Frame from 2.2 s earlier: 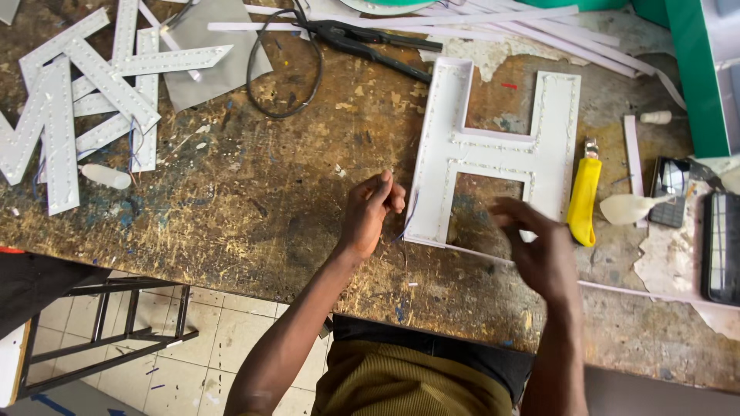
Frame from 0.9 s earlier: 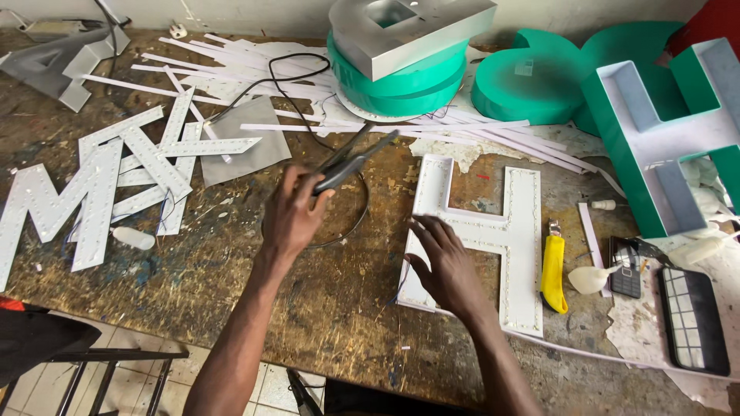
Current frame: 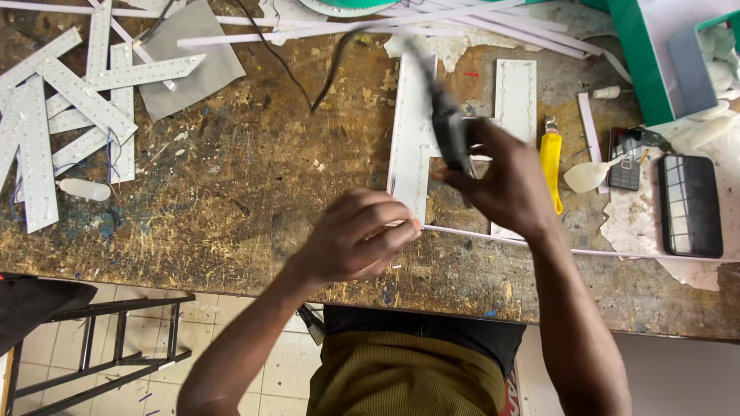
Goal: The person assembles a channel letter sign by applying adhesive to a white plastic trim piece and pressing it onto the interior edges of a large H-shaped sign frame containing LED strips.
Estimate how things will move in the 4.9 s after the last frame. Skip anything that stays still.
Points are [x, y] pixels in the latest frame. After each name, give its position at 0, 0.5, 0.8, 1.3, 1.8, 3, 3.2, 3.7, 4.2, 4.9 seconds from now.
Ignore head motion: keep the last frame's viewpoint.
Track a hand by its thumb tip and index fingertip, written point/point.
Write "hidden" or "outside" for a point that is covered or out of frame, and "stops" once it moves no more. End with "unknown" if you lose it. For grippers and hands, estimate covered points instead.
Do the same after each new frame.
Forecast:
black corded hair straightener: [449, 125] [520, 192] [510, 214] [501, 227] [462, 233] [449, 232] [449, 231] [451, 234] [460, 245] [463, 248]
long white plastic trim strip: [572, 251] [591, 255] [500, 247] [577, 249] [557, 249] [542, 239] [541, 238] [534, 232] [533, 230] [522, 219]
left hand: [412, 238]/[417, 231] [400, 231]/[412, 227] [407, 230]/[411, 226] [407, 226]/[404, 229] [409, 232]/[406, 233] [407, 232]/[404, 229] [408, 234]/[406, 229] [404, 231]/[405, 227] [407, 235]/[405, 231] [416, 228]/[422, 213]
right hand: [445, 184]/[457, 136] [466, 225]/[476, 185] [459, 236]/[471, 197] [453, 246]/[477, 197] [418, 242]/[443, 203] [409, 239]/[431, 201] [407, 238]/[430, 200] [407, 240]/[430, 200] [418, 244]/[442, 209] [420, 250]/[443, 217]

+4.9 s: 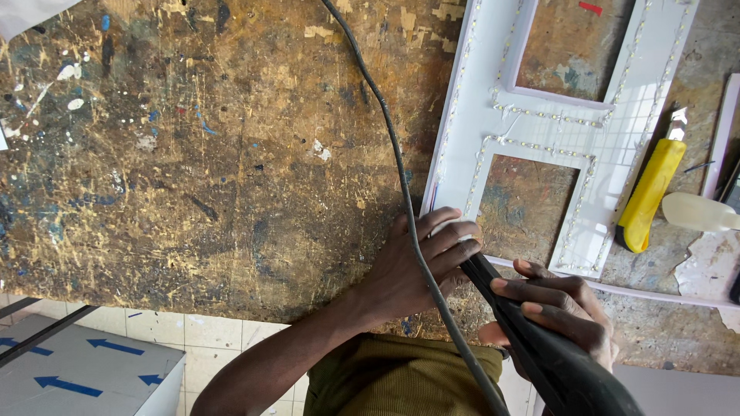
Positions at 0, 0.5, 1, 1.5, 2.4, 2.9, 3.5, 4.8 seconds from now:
black corded hair straightener: [541, 337] [542, 337] [645, 283] [323, 167] [327, 178] stops
white H-shaped sign frame with LEDs: [549, 129] [549, 129] [549, 129] [549, 129] [537, 148] [544, 191] [551, 200] [546, 199]
long white plastic trim strip: [619, 291] [618, 296] [502, 282] [502, 282] [644, 329] [630, 277] [563, 174] [535, 178]
left hand: [464, 265]/[475, 247] [471, 270]/[476, 248] [457, 306]/[462, 237] [440, 272]/[450, 251] [412, 230]/[422, 193] [416, 246]/[432, 231] [413, 275]/[420, 276] [408, 272]/[415, 281]
right hand: [481, 334]/[530, 308] [485, 332]/[533, 302] [538, 311]/[601, 238] [318, 183]/[295, 176] [540, 289]/[528, 285] [530, 281]/[514, 272] [498, 233]/[480, 229] [462, 268]/[442, 272]

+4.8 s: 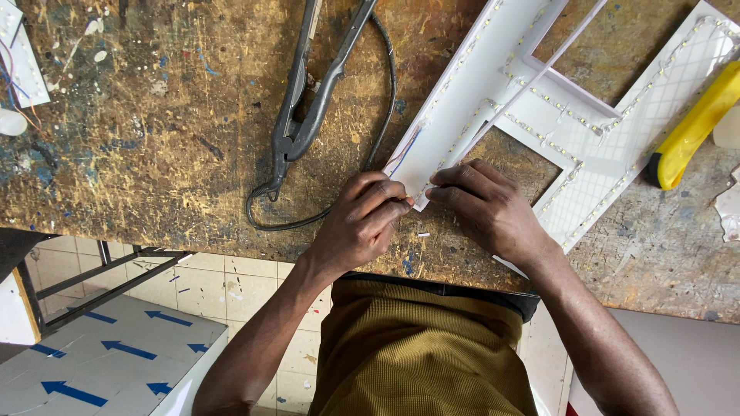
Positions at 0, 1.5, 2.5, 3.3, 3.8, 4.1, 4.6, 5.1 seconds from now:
long white plastic trim strip: [526, 88] [513, 96] [517, 99] [491, 115] [611, 116] [595, 135] [587, 125] [555, 110]
left hand: [400, 206]/[407, 213] [416, 211]/[412, 211] [411, 212]/[414, 215] [413, 213]/[414, 221] [415, 212]/[413, 224] [417, 213]/[416, 221] [414, 207]/[415, 222] [404, 214]/[417, 208]
right hand: [452, 194]/[430, 198] [448, 188]/[433, 203] [517, 74]/[528, 80] [509, 93]/[486, 92] [510, 106]/[502, 103] [476, 125]/[467, 138] [471, 126]/[458, 134] [432, 189]/[436, 186]

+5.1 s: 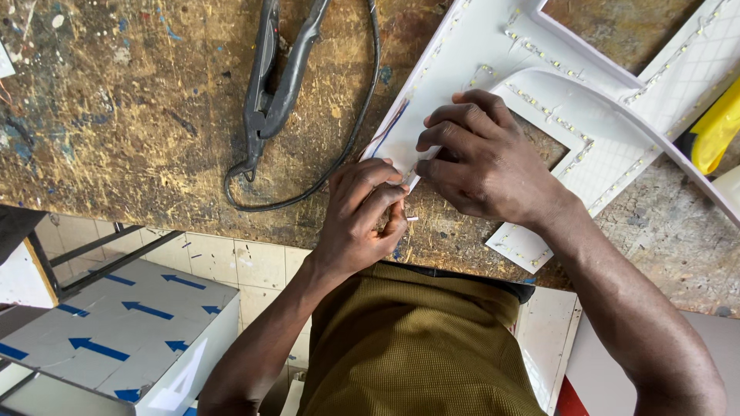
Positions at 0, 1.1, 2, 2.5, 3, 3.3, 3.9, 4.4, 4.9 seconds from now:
white H-shaped sign frame with LEDs: [561, 90] [552, 90] [564, 94] [563, 91] [568, 92] [590, 87] [560, 87] [558, 89] [558, 93]
long white plastic trim strip: [567, 79] [556, 77] [572, 83] [580, 86] [587, 89] [648, 110] [600, 98] [595, 100] [611, 108]
translucent glue bottle with long nozzle: [728, 188] [728, 188] [728, 188] [728, 188] [728, 188] [728, 188] outside outside outside
left hand: [391, 197]/[403, 192] [398, 201]/[394, 199] [409, 187]/[400, 209] [405, 189]/[406, 202] [405, 191]/[405, 200] [425, 190]/[407, 213] [409, 190]/[411, 195] [404, 191]/[410, 197] [405, 194]/[411, 202]
right hand: [420, 171]/[424, 168] [424, 170]/[424, 177] [435, 165]/[421, 163] [443, 154]/[431, 151] [436, 164]/[435, 152] [488, 151]/[463, 121] outside outside outside

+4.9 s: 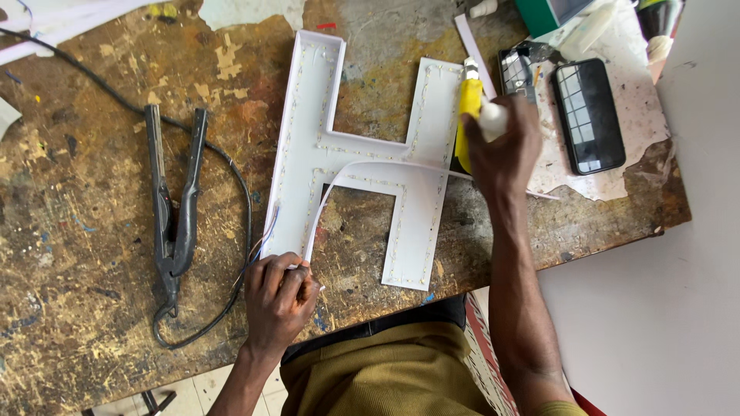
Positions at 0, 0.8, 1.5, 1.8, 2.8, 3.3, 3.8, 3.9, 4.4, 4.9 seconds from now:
white H-shaped sign frame with LEDs: [365, 166] [363, 163] [363, 156] [347, 149] [336, 154] [332, 151] [334, 150] [335, 151] [353, 147] [365, 161]
long white plastic trim strip: [399, 163] [398, 163] [385, 161] [371, 161] [337, 155] [335, 154] [338, 153] [339, 153] [374, 158] [387, 163]
translucent glue bottle with long nozzle: [493, 120] [580, 105] [297, 191] [298, 187] [271, 229] [282, 225] [259, 222] [265, 220] [289, 173] [251, 162]
small black keypad phone: [517, 76] [573, 75] hidden hidden hidden hidden hidden hidden hidden hidden
left hand: [299, 271]/[304, 275] [301, 266]/[306, 271] [307, 272]/[302, 268] [299, 268]/[295, 263] [287, 266]/[291, 267] [284, 263]/[289, 258] [282, 264]/[285, 277] [282, 265]/[285, 277] [299, 271]/[290, 255] [306, 271]/[302, 271]
right hand: [467, 114]/[491, 110] [542, 102]/[574, 96] [276, 202]/[270, 177] [260, 201]/[267, 179] [239, 231]/[231, 221] [245, 231]/[248, 216] [230, 222]/[230, 216] [236, 225]/[235, 215] [274, 186]/[284, 154] [238, 181]/[230, 151]

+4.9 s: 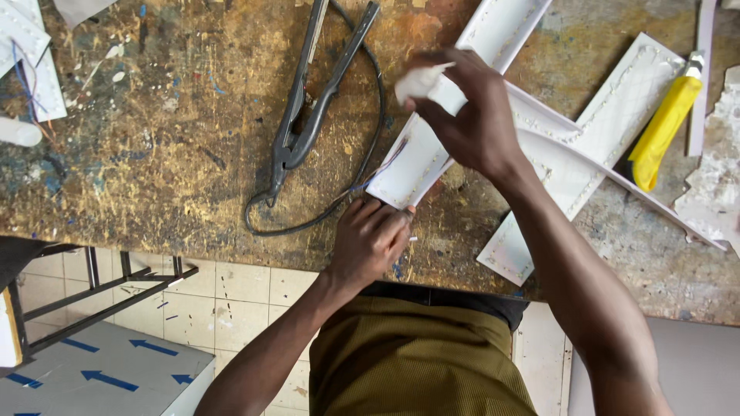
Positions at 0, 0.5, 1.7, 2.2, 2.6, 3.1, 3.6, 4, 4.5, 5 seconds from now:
white H-shaped sign frame with LEDs: [530, 129] [547, 134] [535, 123] [521, 129] [529, 131] [526, 123] [514, 119] [528, 123] [526, 121] [523, 119]
long white plastic trim strip: [555, 141] [580, 155] [555, 117] [547, 114] [547, 115] [537, 112] [518, 112] [541, 116] stops
translucent glue bottle with long nozzle: [419, 84] [405, 73] stops
yellow utility knife: [665, 127] [665, 127] [665, 127] [665, 127] [707, 97] [364, 59] [79, 84] stops
left hand: [409, 218]/[407, 216] [403, 224]/[410, 211] [414, 214]/[416, 216] [413, 214]/[412, 217] [414, 215]/[420, 206] [419, 226]/[419, 214] [415, 222]/[411, 220] [411, 217]/[415, 217] [417, 213]/[423, 214] [422, 198]/[428, 200]
right hand: [401, 99]/[411, 63] [466, 133]/[463, 107] [476, 148]/[450, 148] [636, 80]/[649, 62] [706, 95]/outside [355, 214]/[328, 197] [479, 158]/[466, 143] [470, 161]/[450, 153] [459, 161]/[444, 159] [457, 156]/[445, 159]

